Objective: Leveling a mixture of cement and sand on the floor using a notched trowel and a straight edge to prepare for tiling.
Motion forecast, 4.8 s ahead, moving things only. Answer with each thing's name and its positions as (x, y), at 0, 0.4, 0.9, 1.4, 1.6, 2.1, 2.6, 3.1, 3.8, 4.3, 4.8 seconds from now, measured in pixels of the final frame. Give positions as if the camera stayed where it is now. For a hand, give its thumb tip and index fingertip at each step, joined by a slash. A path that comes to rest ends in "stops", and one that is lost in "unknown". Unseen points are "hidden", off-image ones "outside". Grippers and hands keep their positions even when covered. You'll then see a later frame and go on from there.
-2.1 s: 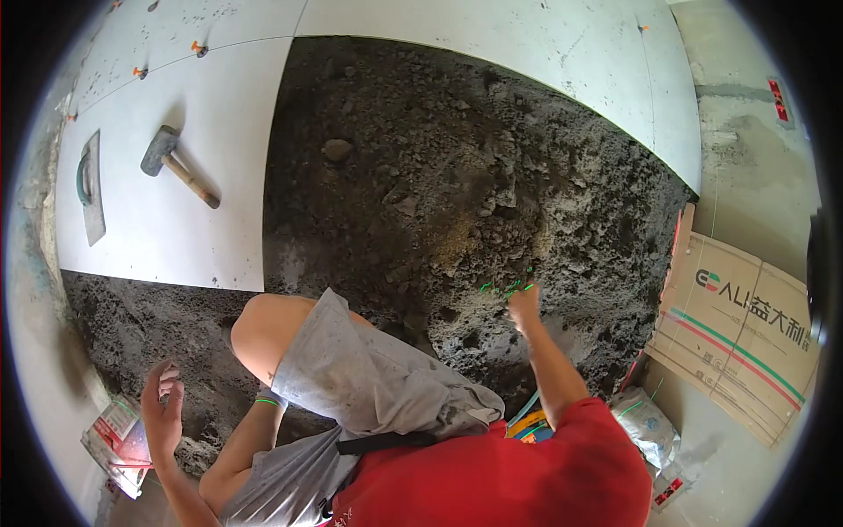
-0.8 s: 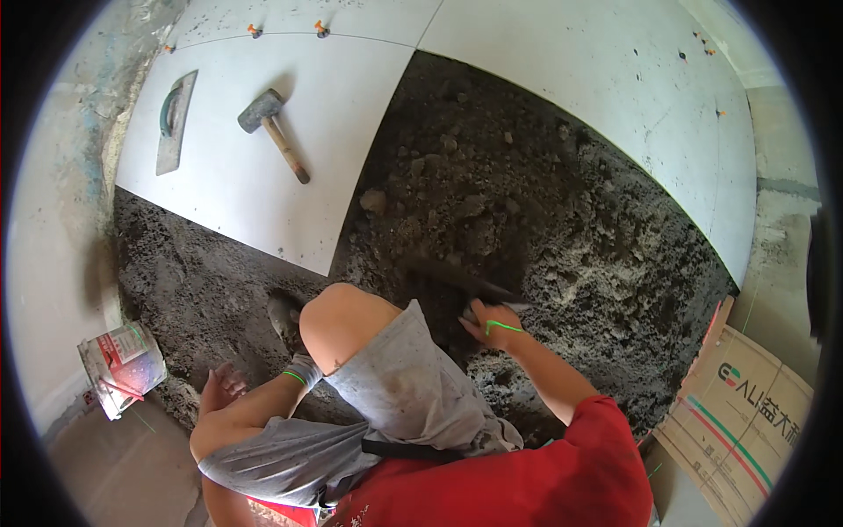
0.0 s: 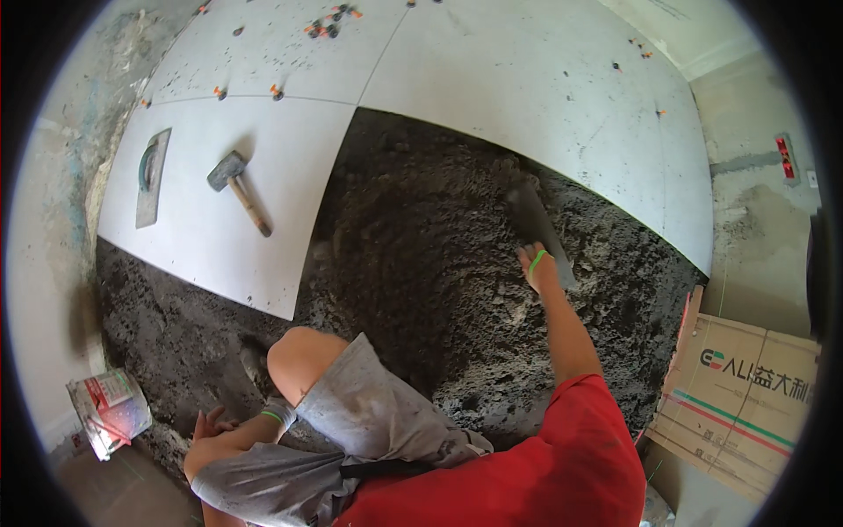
large-toothed notched trowel: (541, 232) (598, 315) (475, 322) (495, 306) (437, 320) (396, 331) (351, 329) (359, 199) (372, 333) (381, 338) (374, 297)
left hand: (187, 429)/(209, 421) (211, 456)/(216, 439) (255, 280)/(251, 263) (266, 264)/(268, 240) (266, 266)/(265, 240) (262, 275)/(257, 253) (266, 247)/(264, 228) (263, 240)/(260, 222) (260, 240)/(256, 220) (278, 238)/(266, 214) (296, 363)/(298, 338)
right hand: (507, 256)/(498, 256) (575, 326)/(578, 333) (450, 338)/(459, 331) (473, 343)/(481, 336) (413, 352)/(422, 347) (383, 369)/(396, 364) (352, 360)/(364, 350) (361, 227)/(379, 225) (365, 356)/(379, 357) (363, 353)/(373, 354) (356, 340)/(364, 342)

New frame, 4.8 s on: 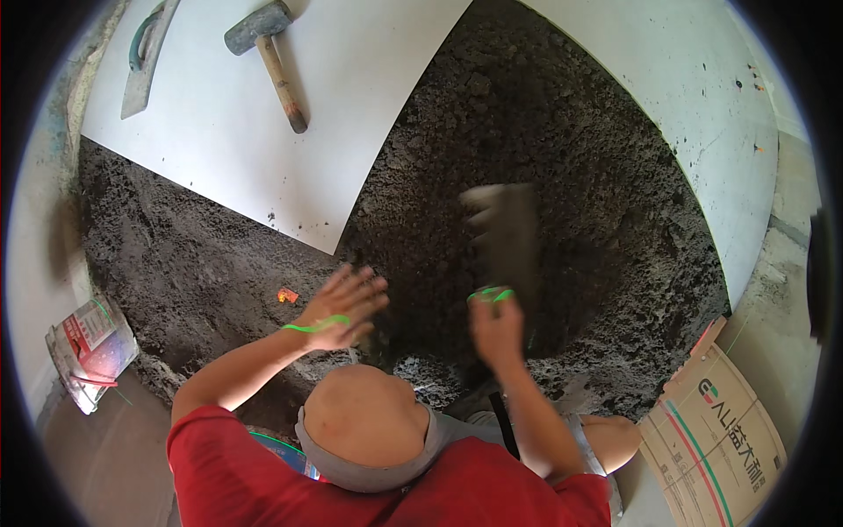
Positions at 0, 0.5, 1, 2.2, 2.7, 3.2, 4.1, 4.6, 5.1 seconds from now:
large-toothed notched trowel: (507, 257) (445, 287) (438, 329) (649, 232) (540, 72) (532, 104) (494, 197) (553, 39) (535, 33)
left hand: (371, 316)/(381, 284) (380, 135)/(356, 126) (375, 127)/(348, 101) (372, 130)/(348, 102) (376, 129)/(351, 105) (386, 126)/(362, 102) (377, 126)/(351, 101) (377, 127)/(350, 110) (378, 128)/(353, 104)
right hand: (468, 309)/(475, 311) (422, 332)/(436, 328) (431, 364)/(444, 349) (636, 234)/(634, 246) (528, 78)/(534, 92) (501, 112)/(506, 131) (514, 241)/(523, 225) (576, 74)/(579, 64) (570, 58)/(573, 49)

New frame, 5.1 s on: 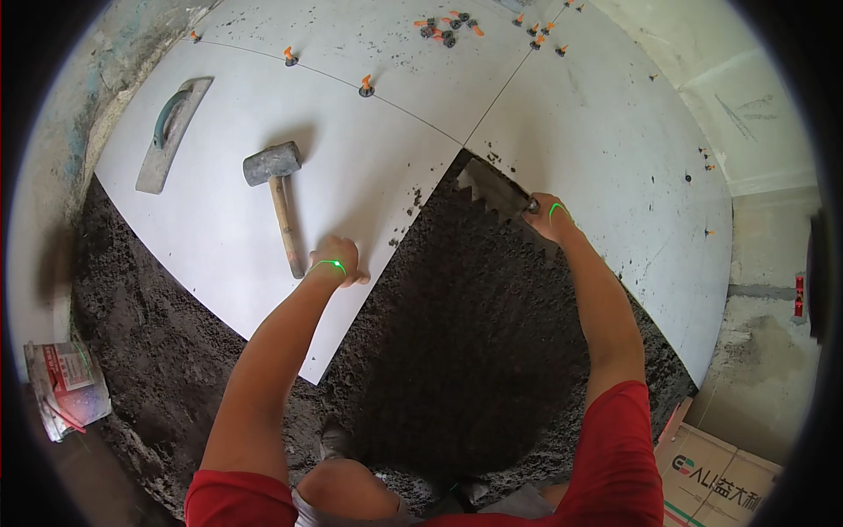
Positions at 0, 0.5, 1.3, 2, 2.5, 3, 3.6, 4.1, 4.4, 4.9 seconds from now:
large-toothed notched trowel: (502, 195) (444, 281) (474, 294) (394, 401) (405, 428) (563, 277) (594, 344) (596, 332) (608, 326) (546, 267)
left hand: (366, 285)/(347, 257) (366, 278)/(347, 256) (339, 441)/(346, 408) (334, 360)/(331, 331) (494, 253)/(493, 211) (402, 226)/(399, 197) stops
right hand: (529, 217)/(533, 207) (479, 297)/(481, 286) (502, 320)/(509, 310) (408, 419)/(406, 412) (405, 459)/(418, 450) (560, 294)/(552, 306) (584, 338)/(570, 356) (577, 347)/(577, 357) (611, 335)/(612, 342) (543, 280)/(550, 286)

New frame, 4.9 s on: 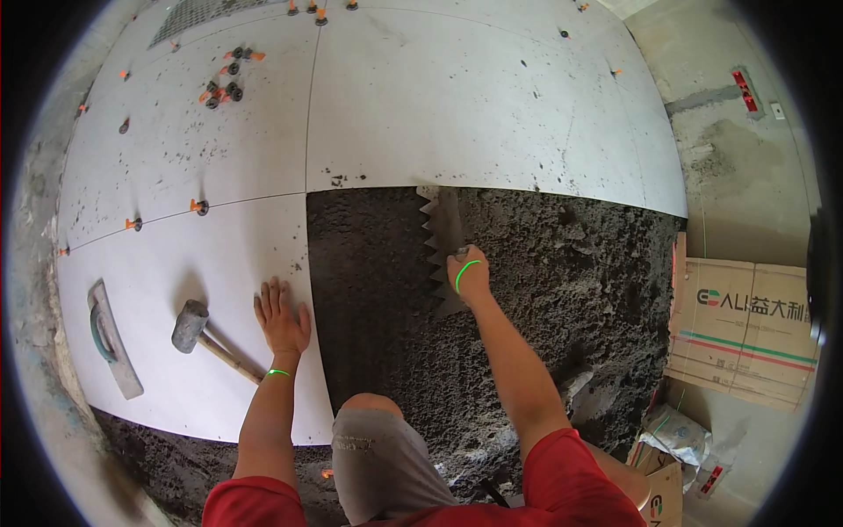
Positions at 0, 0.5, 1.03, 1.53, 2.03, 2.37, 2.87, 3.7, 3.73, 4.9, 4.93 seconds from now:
large-toothed notched trowel: (448, 244) (369, 243) (345, 249) (486, 236) (514, 311) (463, 329) (586, 281) (599, 378) (599, 382) (524, 400) (530, 413)
left hand: (301, 307)/(284, 285) (302, 306)/(285, 282) (298, 309)/(280, 285) (300, 306)/(284, 284) (301, 305)/(285, 284) (303, 307)/(287, 285) (305, 302)/(290, 281) (508, 378)/(494, 359) (534, 378)/(521, 359) (533, 363)/(520, 344) (537, 361)/(525, 343)
right hand: (451, 258)/(462, 257) (371, 266)/(383, 261) (331, 272)/(331, 286) (476, 250)/(476, 262) (491, 332)/(492, 340) (456, 373)/(461, 367) (588, 308)/(590, 309) (591, 391)/(595, 390) (589, 396)/(593, 394) (516, 416)/(522, 414) (502, 423)/(507, 421)

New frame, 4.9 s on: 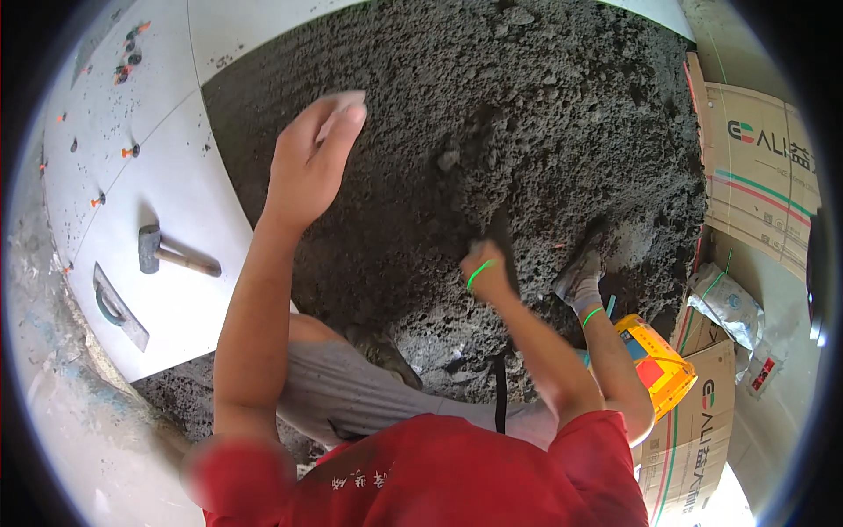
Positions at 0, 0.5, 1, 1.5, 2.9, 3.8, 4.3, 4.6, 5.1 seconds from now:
large-toothed notched trowel: (501, 241) (424, 306) (496, 190) (589, 223) (601, 63) (644, 177) (639, 169) (625, 121) (587, 80)
left hand: (352, 108)/(357, 103) (333, 98)/(338, 89) (330, 107)/(340, 104) (354, 114)/(359, 110) (418, 109)/(396, 95) (398, 123)/(375, 130) (330, 274)/(323, 279) (349, 253)/(341, 260) (377, 245)/(363, 246)
right hand: (465, 259)/(473, 255) (423, 358)/(434, 346) (478, 221)/(491, 225) (585, 224)/(578, 227) (594, 76)/(592, 85) (648, 205)/(649, 209) (636, 179)/(639, 187) (623, 131)/(628, 138) (594, 86)/(597, 94)

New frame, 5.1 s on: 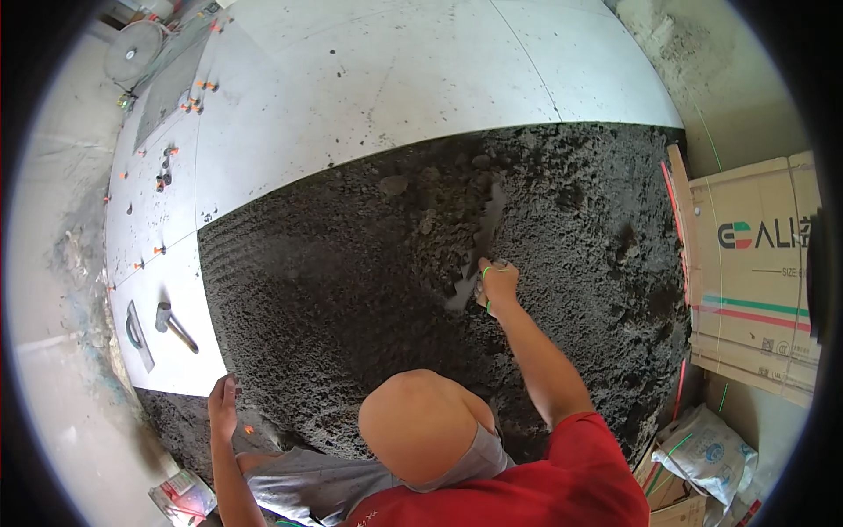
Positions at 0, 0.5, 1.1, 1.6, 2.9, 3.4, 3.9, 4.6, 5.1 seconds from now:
large-toothed notched trowel: (479, 250) (443, 255) (479, 209) (350, 229) (341, 220) (264, 283) (436, 191) (248, 263) (433, 182)
left hand: (228, 381)/(234, 377) (241, 387)/(240, 377) (286, 418)/(279, 407) (297, 423)/(287, 407) (276, 434)/(266, 418) (280, 433)/(269, 417) (273, 433)/(260, 417) (281, 433)/(268, 417) (283, 429)/(268, 411)
right hand: (486, 257)/(494, 265) (445, 291)/(458, 279) (481, 219)/(490, 224) (347, 234)/(358, 241) (334, 234)/(341, 236) (271, 306)/(284, 292) (441, 183)/(451, 201) (242, 261)/(251, 267) (428, 192)/(435, 199)

